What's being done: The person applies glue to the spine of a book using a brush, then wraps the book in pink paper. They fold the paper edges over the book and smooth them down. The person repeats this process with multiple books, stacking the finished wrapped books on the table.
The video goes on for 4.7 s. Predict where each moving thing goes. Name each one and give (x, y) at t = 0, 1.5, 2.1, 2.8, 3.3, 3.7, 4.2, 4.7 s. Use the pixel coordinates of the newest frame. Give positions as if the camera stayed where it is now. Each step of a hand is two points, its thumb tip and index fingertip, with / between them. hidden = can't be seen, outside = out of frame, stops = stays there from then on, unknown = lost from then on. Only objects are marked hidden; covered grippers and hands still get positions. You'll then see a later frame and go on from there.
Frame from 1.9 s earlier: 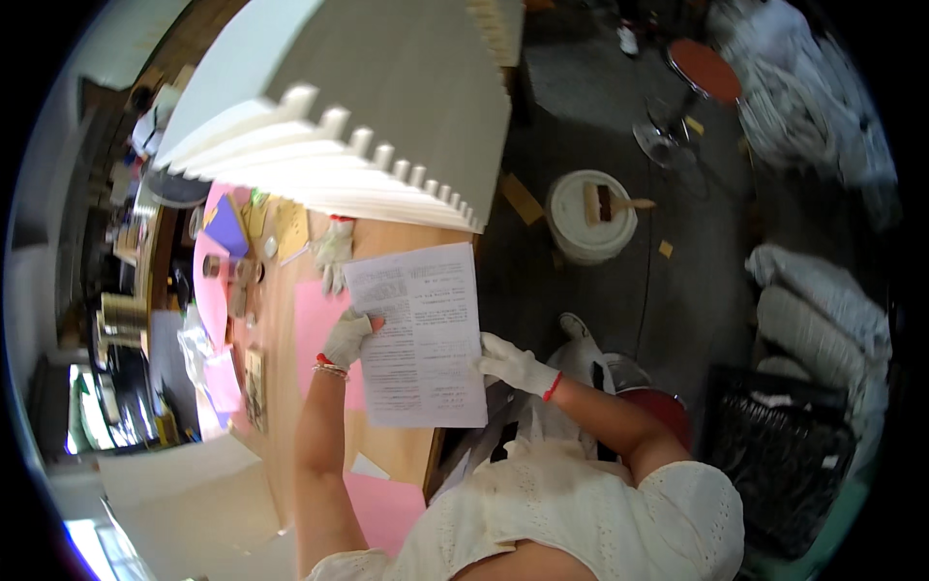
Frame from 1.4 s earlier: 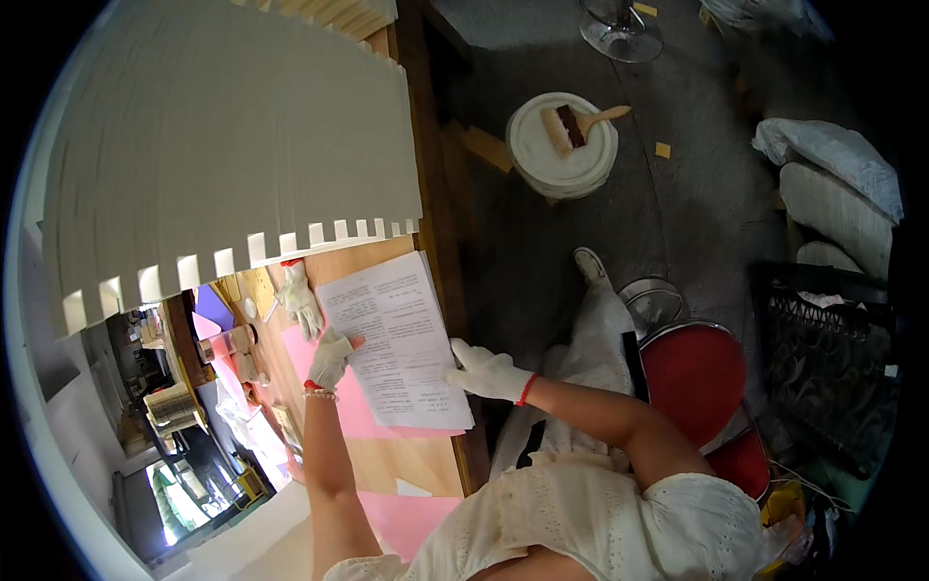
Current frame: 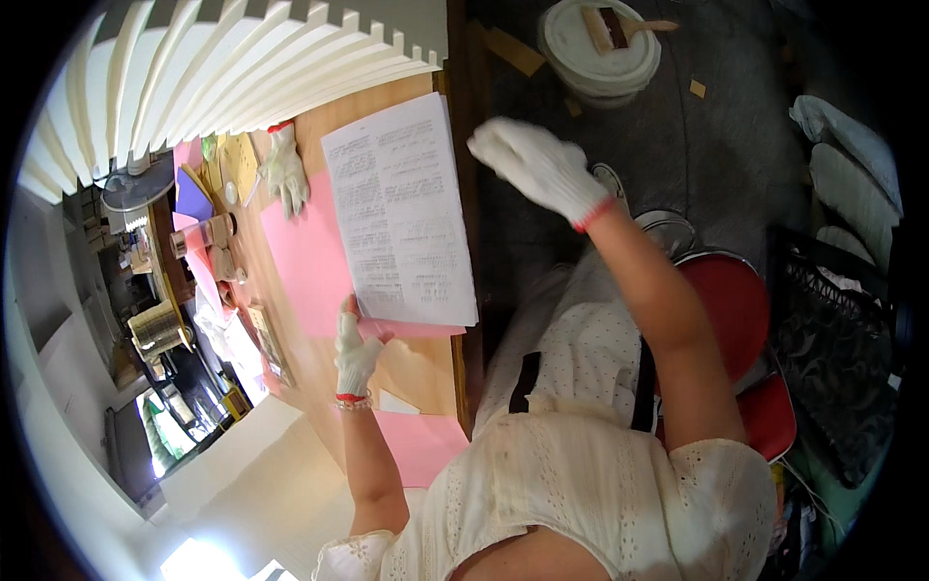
left hand: (388, 334)/(353, 295) (323, 223)/(319, 201) (324, 209)/(322, 187) (333, 248)/(314, 233) (376, 324)/(358, 286) (369, 318)/(367, 286) (374, 318)/(365, 296) (377, 320)/(369, 295)
right hand: (481, 155)/(485, 143) (458, 174)/(487, 141) (439, 169)/(463, 148) (474, 221)/(493, 223) (481, 301)/(490, 298) (481, 304)/(496, 291) (478, 330)/(494, 310) (481, 328)/(495, 306)

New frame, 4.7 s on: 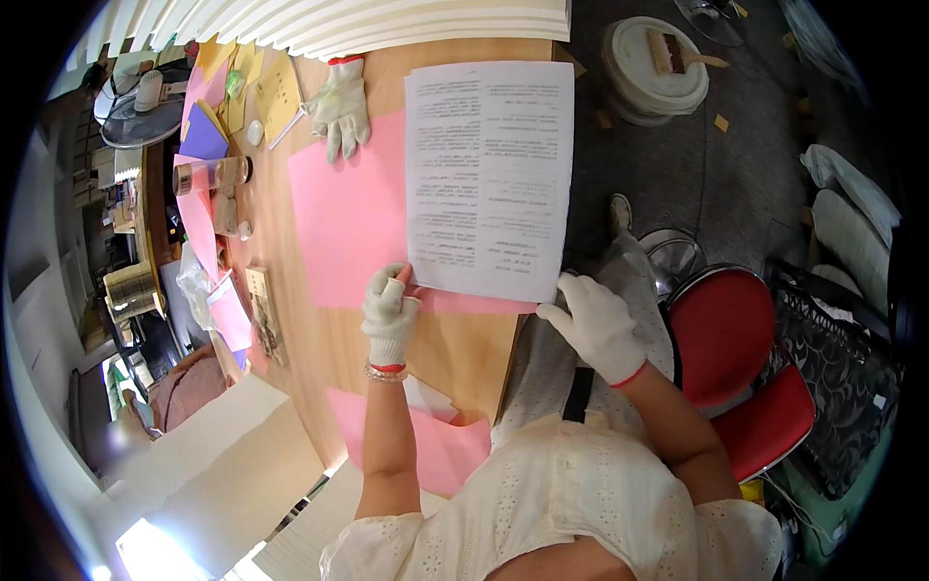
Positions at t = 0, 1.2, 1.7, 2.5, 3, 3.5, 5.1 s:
stack of printed white pages: (488, 177) (485, 179) (481, 175) (459, 182) (469, 184) (490, 176) (486, 174)
left hand: (410, 297)/(408, 267) (383, 282)/(379, 245) (372, 161)/(374, 142) (368, 141)/(367, 125) (377, 141)/(382, 128) (380, 254)/(368, 226) (516, 312)/(523, 295)
right hand: (547, 312)/(562, 290) (566, 303)/(582, 276) (541, 155)/(561, 153) (584, 111)/(582, 90) (544, 67)/(534, 64) stops

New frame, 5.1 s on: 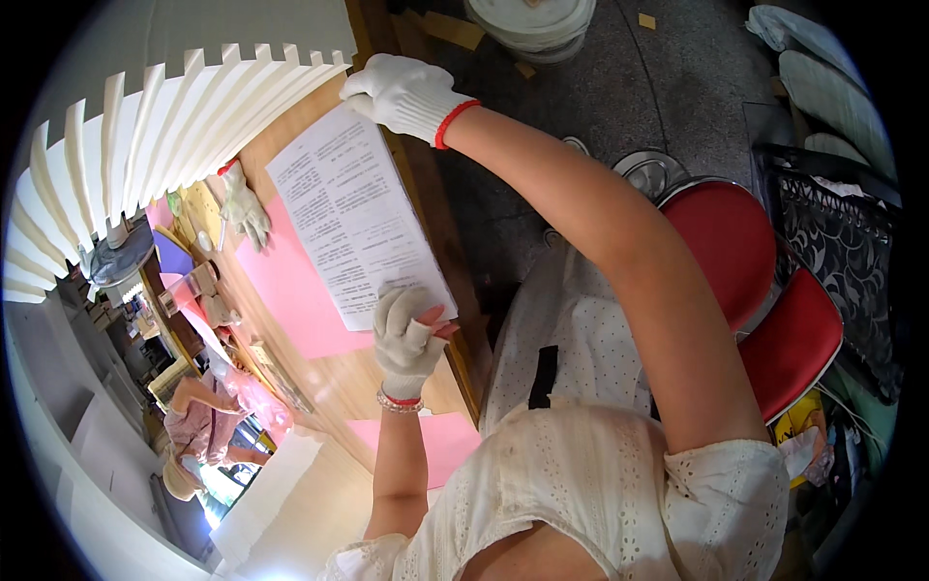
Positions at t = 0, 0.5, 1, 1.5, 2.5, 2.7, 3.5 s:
pink paper sheet: (440, 444) (440, 444) (440, 444) (416, 450) (392, 483) (355, 490) (524, 226)
left hand: (444, 325)/(434, 312) (445, 319)/(432, 309) (463, 426)/(418, 411) (492, 461)/(473, 452) (384, 426)/(361, 421) (384, 453)/(344, 455) (539, 258)/(488, 181)
right hand: (356, 98)/(351, 98) (356, 99)/(354, 93) (430, 95)/(422, 68) (567, 180)/(556, 157) (360, 457)/(335, 432) (318, 430)/(319, 425) (535, 205)/(501, 183)

